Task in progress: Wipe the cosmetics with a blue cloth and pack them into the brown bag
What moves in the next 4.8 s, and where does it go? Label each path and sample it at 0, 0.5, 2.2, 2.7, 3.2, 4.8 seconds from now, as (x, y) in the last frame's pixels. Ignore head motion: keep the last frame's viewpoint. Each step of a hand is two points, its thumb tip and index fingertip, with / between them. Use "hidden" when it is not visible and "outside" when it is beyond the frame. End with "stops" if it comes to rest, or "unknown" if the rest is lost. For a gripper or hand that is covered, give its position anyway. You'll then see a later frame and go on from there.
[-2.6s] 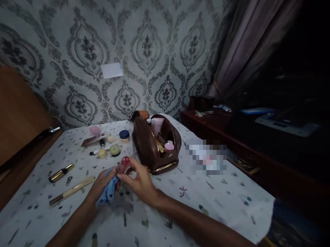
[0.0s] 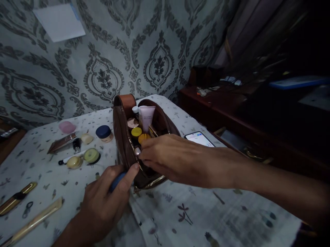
blue cloth: (118, 182) (117, 183) (88, 185) (72, 177) (91, 157) (64, 157)
metallic rose-gold tube: (62, 143) (62, 143) (62, 143) (62, 143) (62, 143) (70, 139)
left hand: (122, 181)/(138, 164) (121, 184)/(136, 166) (85, 175)/(93, 168) (67, 162)/(73, 155) (95, 159)/(93, 148) (68, 148)/(73, 133)
right hand: (151, 160)/(152, 171) (154, 159)/(148, 164) (137, 134)/(133, 139) (90, 217)/(80, 219) (104, 195)/(95, 195) (105, 193)/(97, 193)

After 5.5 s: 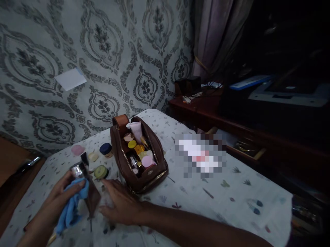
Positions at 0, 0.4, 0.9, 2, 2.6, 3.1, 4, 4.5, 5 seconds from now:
blue cloth: (74, 205) (92, 206) hidden (67, 219) (68, 218) (76, 209) (107, 207) (87, 191) (97, 215)
metallic rose-gold tube: (87, 187) (99, 192) (91, 204) (88, 229) (87, 232) (89, 237) (109, 201) hidden hidden
left hand: (87, 177)/(84, 171) (94, 178)/(97, 173) unknown
right hand: (99, 212)/(98, 183) (99, 216)/(99, 181) (100, 201)/(91, 206) (88, 221)/(93, 218) (91, 218)/(97, 216) (83, 236)/(90, 207) (112, 180)/(109, 192) unknown

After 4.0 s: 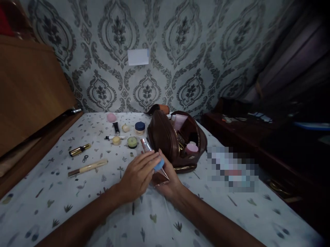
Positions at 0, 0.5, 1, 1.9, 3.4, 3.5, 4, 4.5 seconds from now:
blue cloth: (158, 164) (140, 147) (149, 166) (141, 166) (134, 178) (141, 171) (180, 156) (171, 155)
metallic rose-gold tube: (154, 162) hidden hidden (145, 177) (138, 151) (144, 143) (199, 133) (192, 112)
left hand: (153, 170)/(163, 157) (138, 151)/(142, 142) (145, 171)/(154, 163) (139, 171)/(145, 161) (135, 152)/(128, 162) (141, 145)/(134, 156) (184, 140)/(180, 139) (169, 148)/(180, 138)

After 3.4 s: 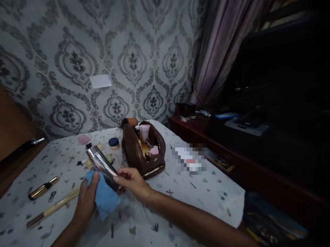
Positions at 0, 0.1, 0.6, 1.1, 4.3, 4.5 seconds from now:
blue cloth: (104, 196) (109, 186) (140, 162) (135, 163) stops
metallic rose-gold tube: (105, 168) (108, 159) (147, 141) (146, 123) hidden hidden
left hand: (101, 170)/(99, 182) (105, 162)/(103, 174) (140, 148)/(140, 148) (134, 157)/(140, 146) stops
right hand: (113, 178)/(115, 180) (121, 170)/(119, 174) (157, 146)/(150, 147) (153, 125)/(153, 129) unknown

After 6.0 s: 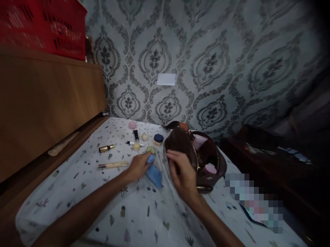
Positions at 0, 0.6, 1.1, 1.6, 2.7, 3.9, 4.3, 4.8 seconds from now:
blue cloth: (154, 172) (136, 157) (136, 150) (136, 149) (140, 164) (150, 170) (139, 164) (142, 169)
black tube with silver cap: (136, 135) (136, 135) (136, 135) (137, 133) (133, 161) (144, 167) (145, 167) (146, 170)
small round yellow jar: (136, 146) (138, 152) (141, 158) (139, 154) stops
left hand: (151, 162)/(152, 159) (136, 145)/(135, 147) (140, 144)/(140, 142) (138, 141)/(137, 139) (146, 171)/(148, 165) (147, 174)/(154, 166) (138, 166)/(143, 159) (142, 172)/(147, 165)
right hand: (172, 163)/(165, 157) (151, 169)/(147, 168) (151, 172)/(145, 170) (151, 174)/(145, 171) (144, 176)/(144, 173) (152, 169)/(153, 176) (155, 165)/(153, 168) (152, 167)/(152, 173)

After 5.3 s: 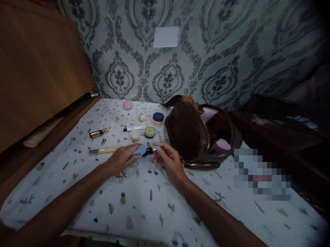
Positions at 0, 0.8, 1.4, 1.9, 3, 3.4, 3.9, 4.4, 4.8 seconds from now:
blue cloth: (139, 151) (141, 157) (132, 157) (132, 167) (130, 149) (138, 150) (135, 156) (133, 156) (131, 155)
black tube with silver cap: (146, 152) (142, 162) (148, 170) (151, 169) (152, 166) (155, 169) (155, 167) (148, 160) (150, 161)
left hand: (141, 154)/(144, 151) (145, 161)/(150, 147) (136, 143)/(136, 136) (140, 148)/(140, 150) (129, 150)/(133, 136) (136, 153)/(146, 141) (139, 149)/(141, 147) (136, 146)/(134, 151) (134, 144)/(134, 147)
right hand: (156, 146)/(153, 147) (154, 147)/(152, 151) (144, 165)/(138, 148) (142, 167)/(142, 162) (143, 162)/(144, 160) (144, 162)/(144, 161) (145, 162)/(144, 160) (145, 169)/(144, 148) (148, 158)/(146, 149)

